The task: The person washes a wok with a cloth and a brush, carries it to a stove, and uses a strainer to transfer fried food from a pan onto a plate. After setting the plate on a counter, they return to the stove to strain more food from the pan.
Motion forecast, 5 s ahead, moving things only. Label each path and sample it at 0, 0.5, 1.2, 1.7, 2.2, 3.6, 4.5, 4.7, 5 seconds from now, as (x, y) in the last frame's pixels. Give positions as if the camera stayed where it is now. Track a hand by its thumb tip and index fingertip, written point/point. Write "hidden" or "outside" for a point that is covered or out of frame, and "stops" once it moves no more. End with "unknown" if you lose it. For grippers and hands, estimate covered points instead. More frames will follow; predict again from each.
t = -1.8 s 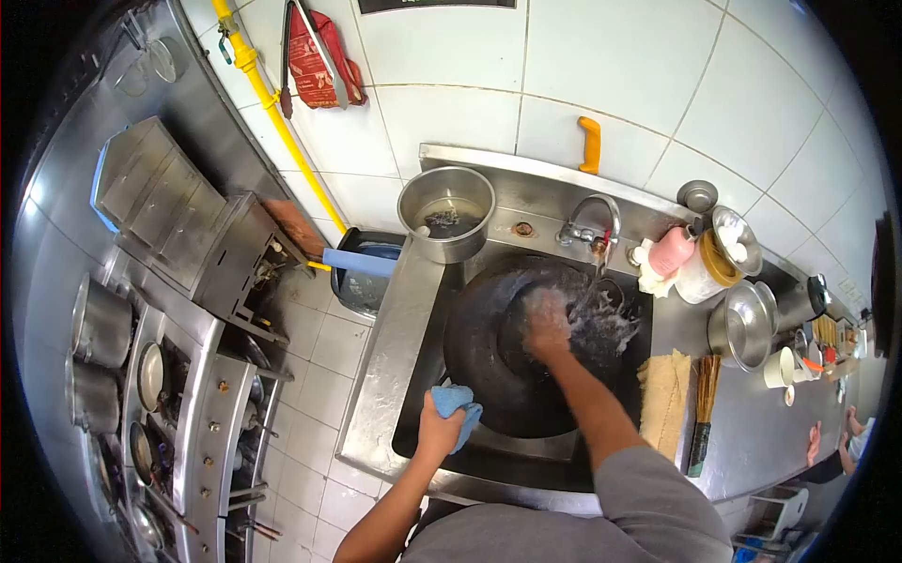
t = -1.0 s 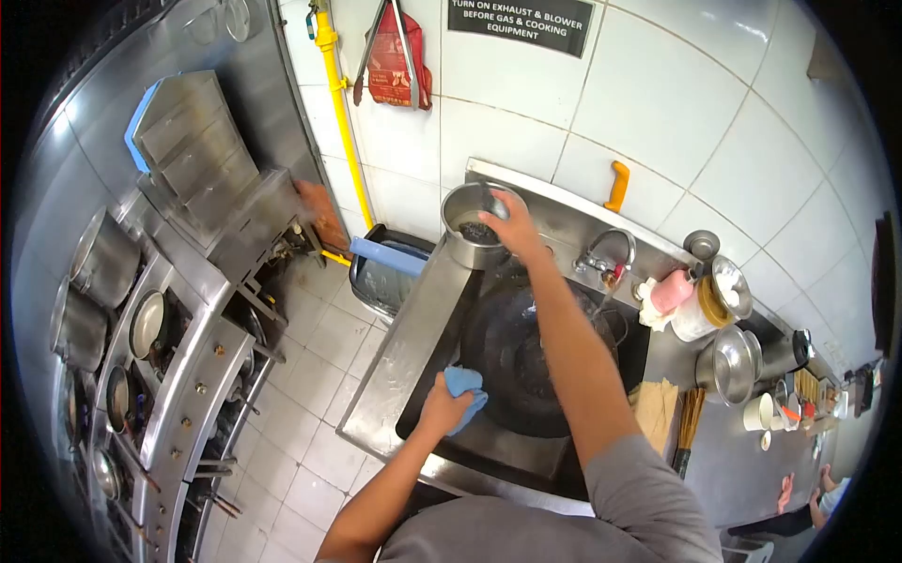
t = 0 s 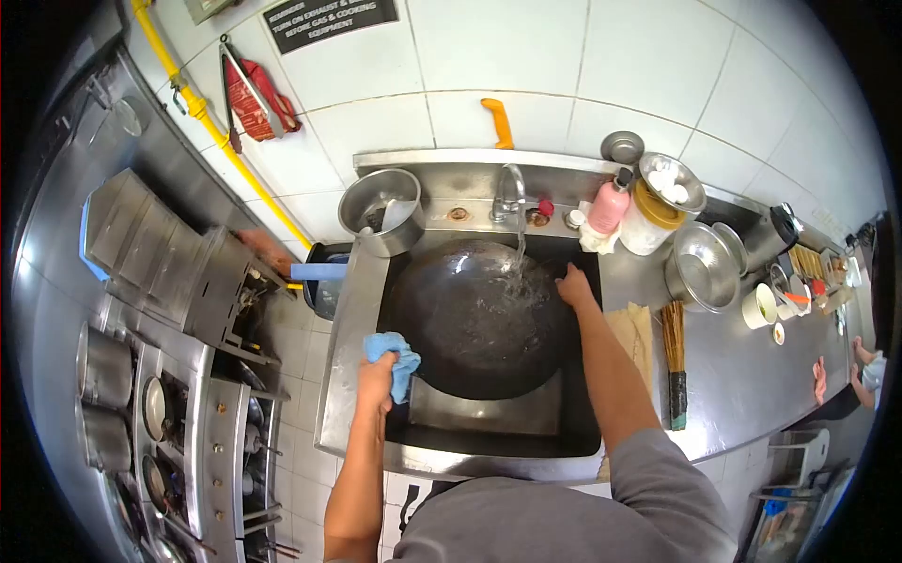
large black wok: (482, 320) (474, 336) (475, 328) (495, 324) stops
blue cloth: (393, 362) (428, 330) (372, 359) (391, 320) (508, 316) (518, 273) (508, 296) (504, 299) (479, 294)
left hand: (396, 352)/(399, 342) (430, 340)/(423, 315) (374, 352)/(376, 342) (405, 316)/(371, 299) (524, 274)/(518, 270) (521, 257)/(528, 248) (501, 324)/(496, 290) (505, 321)/(495, 303) (474, 272)/(493, 281)
right hand: (561, 276)/(572, 260) (535, 354)/(528, 358) (576, 290)/(570, 298) (525, 261)/(524, 256) (525, 284)/(524, 280) (529, 273)/(532, 259) (529, 290)/(527, 267) (520, 315)/(531, 294) (473, 294)/(480, 272)

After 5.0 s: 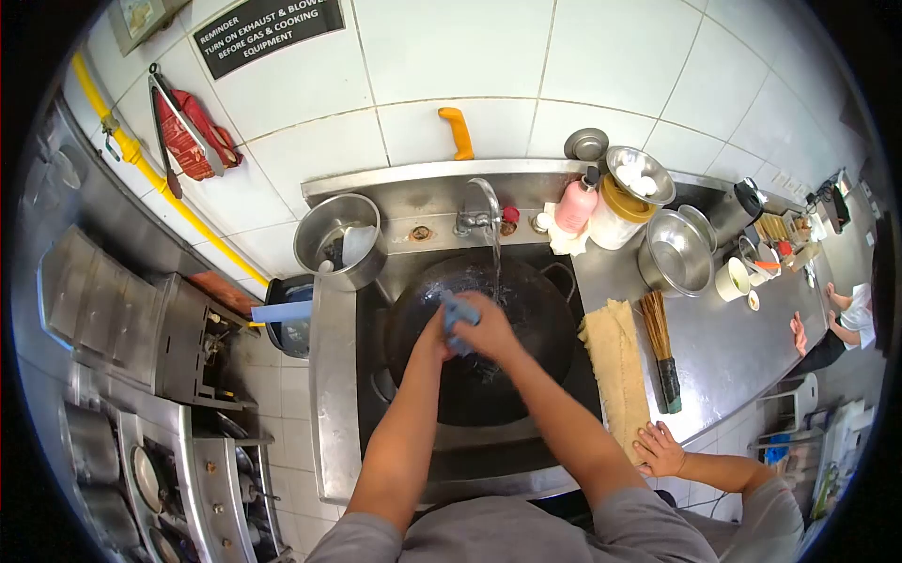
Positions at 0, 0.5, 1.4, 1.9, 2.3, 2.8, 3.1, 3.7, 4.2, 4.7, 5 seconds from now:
blue cloth: (458, 318) (459, 323) (477, 284) (498, 293) (492, 286) (486, 311) (483, 304) (487, 287) (494, 293) (461, 287) (478, 304)
left hand: (448, 294)/(468, 300) (443, 290)/(460, 300) (436, 263)/(438, 265) (476, 256)/(496, 264) (496, 272)/(503, 273) (490, 317)/(481, 302) (476, 295)/(470, 293) (468, 256)/(453, 249) (488, 265)/(483, 255) (367, 221)/(389, 202) (437, 271)/(457, 276)
right hand: (455, 323)/(458, 297) (458, 311)/(460, 309) (498, 282)/(507, 264) (516, 267)/(508, 265) (488, 248)/(483, 236) (479, 261)/(472, 268) (510, 262)/(507, 273) (499, 258)/(497, 260) (487, 241)/(483, 234) (506, 278)/(502, 271) (437, 297)/(449, 282)

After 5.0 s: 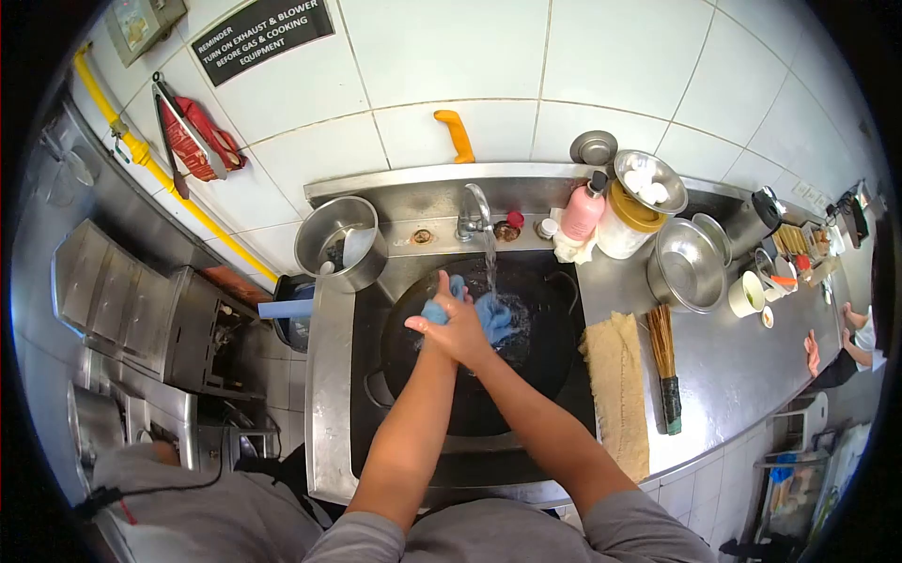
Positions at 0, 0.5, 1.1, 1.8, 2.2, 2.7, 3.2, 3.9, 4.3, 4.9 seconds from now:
blue cloth: (472, 312) (477, 320) (481, 312) (487, 298) (463, 319) (485, 296) (483, 278) (487, 272) (483, 289) (480, 271)
left hand: (434, 276)/(454, 282) (452, 266)/(468, 276) (470, 295)/(479, 261) (464, 257)/(480, 266) (459, 297)/(472, 303) (457, 262)/(465, 275) (474, 261)/(479, 260) (470, 263)/(459, 249) (466, 248)/(478, 256) (478, 257)/(459, 226)
right hand: (427, 305)/(441, 289) (477, 267)/(483, 268) (481, 282)/(472, 279) (485, 271)/(487, 258) (446, 321)/(452, 307) (494, 270)/(490, 271) (481, 264)/(479, 265) (506, 260)/(500, 259) (466, 298)/(476, 279) (488, 247)/(485, 249)

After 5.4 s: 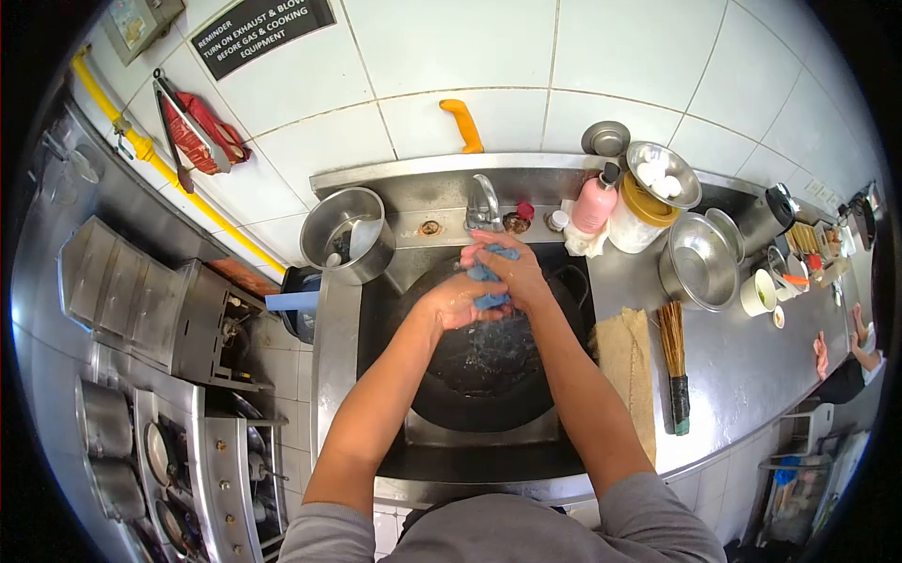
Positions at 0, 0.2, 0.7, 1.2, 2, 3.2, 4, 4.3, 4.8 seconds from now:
blue cloth: (490, 277) (496, 290) (507, 341) (645, 444) stops
bamboo wok brush: (675, 366) (675, 366) (675, 366) (673, 363) (555, 406) (471, 413) (653, 331) stops
left hand: (502, 286)/(508, 275) (512, 306)/(505, 289) (515, 354)/(499, 329) (347, 388)/(355, 394) (378, 383)/(393, 390) (382, 376)/(394, 384) (378, 383)/(392, 386) (376, 386)/(391, 389) (413, 384)/(422, 383)
right hand: (484, 247)/(478, 229) (477, 257)/(467, 244) (526, 294)/(519, 316) (648, 392)/(655, 391) (562, 442)/(559, 391) (472, 433)/(456, 387) (589, 289)/(597, 266) (566, 255)/(565, 256) (512, 340)/(487, 297)

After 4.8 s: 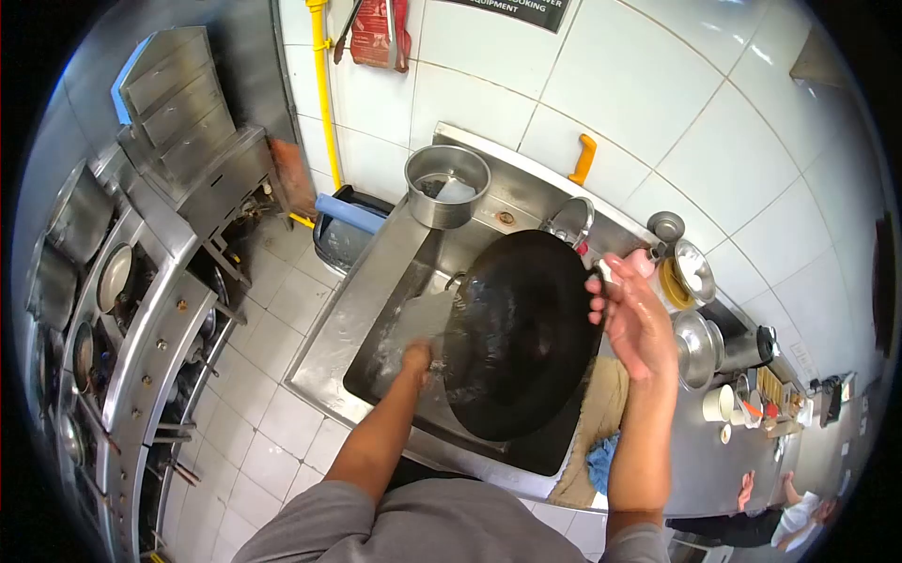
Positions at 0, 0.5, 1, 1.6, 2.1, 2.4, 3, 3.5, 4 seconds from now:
large black wok: (521, 335) (530, 339) (491, 303) (551, 308) (397, 287) (203, 450) (278, 527) (280, 536) (252, 542)
blue cloth: (603, 463) (603, 463) (603, 463) (603, 463) (603, 463) (603, 463) (603, 463) (617, 462) (256, 357)
left hand: (425, 335)/(431, 339) (420, 301)/(423, 313) (473, 205)/(454, 218) (500, 180)/(471, 188) (41, 211)/(41, 238) (58, 434)/(67, 450) (239, 530)/(244, 536) (260, 545)/(265, 550) (247, 552)/(252, 558)
right hand: (629, 282)/(610, 258) (689, 290)/(668, 275) (572, 365)/(558, 369) (484, 348)/(477, 355) (546, 253)/(540, 256) (544, 251)/(542, 254) (632, 396)/(641, 396) (624, 436)/(634, 426) (279, 330)/(275, 321)

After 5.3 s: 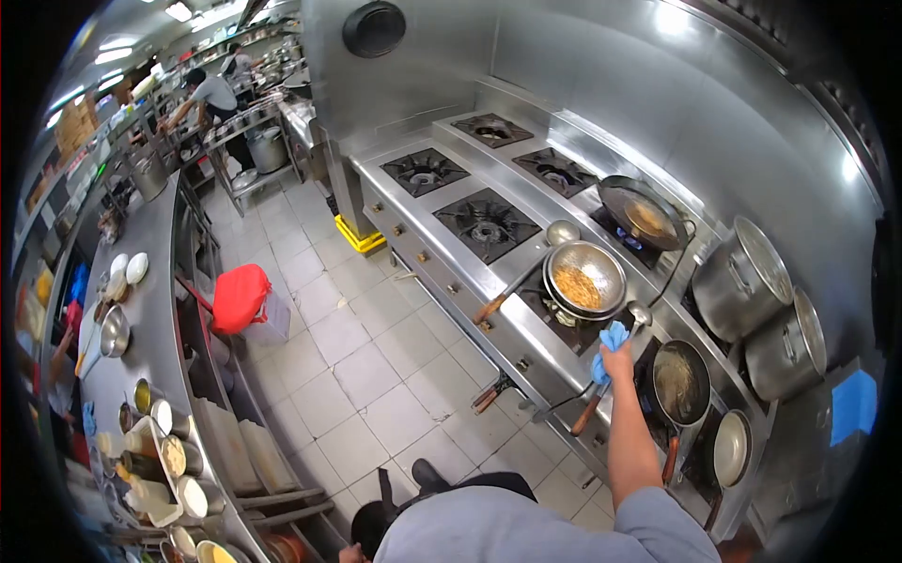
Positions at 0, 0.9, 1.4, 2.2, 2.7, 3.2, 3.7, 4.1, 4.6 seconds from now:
large black wok: (372, 526) (315, 303) (338, 264) (350, 278) (380, 271) (417, 276) stops
blue cloth: (610, 349) hidden hidden (588, 350) stops
left hand: (360, 538)/(358, 543) (318, 293)/(315, 300) (335, 250)/(336, 252) (336, 288)/(343, 270) (363, 295)/(373, 285) (358, 292)/(364, 279) (324, 306)/(323, 299) (311, 296)/(311, 291) (259, 284)/(261, 288)
right hand: (603, 343)/(623, 338) (334, 275)/(337, 301) (338, 247)/(336, 252) (363, 272)/(360, 277) (391, 277)/(386, 282) (419, 269)/(414, 270) (399, 287)/(412, 291) (395, 336)/(413, 335) (361, 355)/(372, 366)

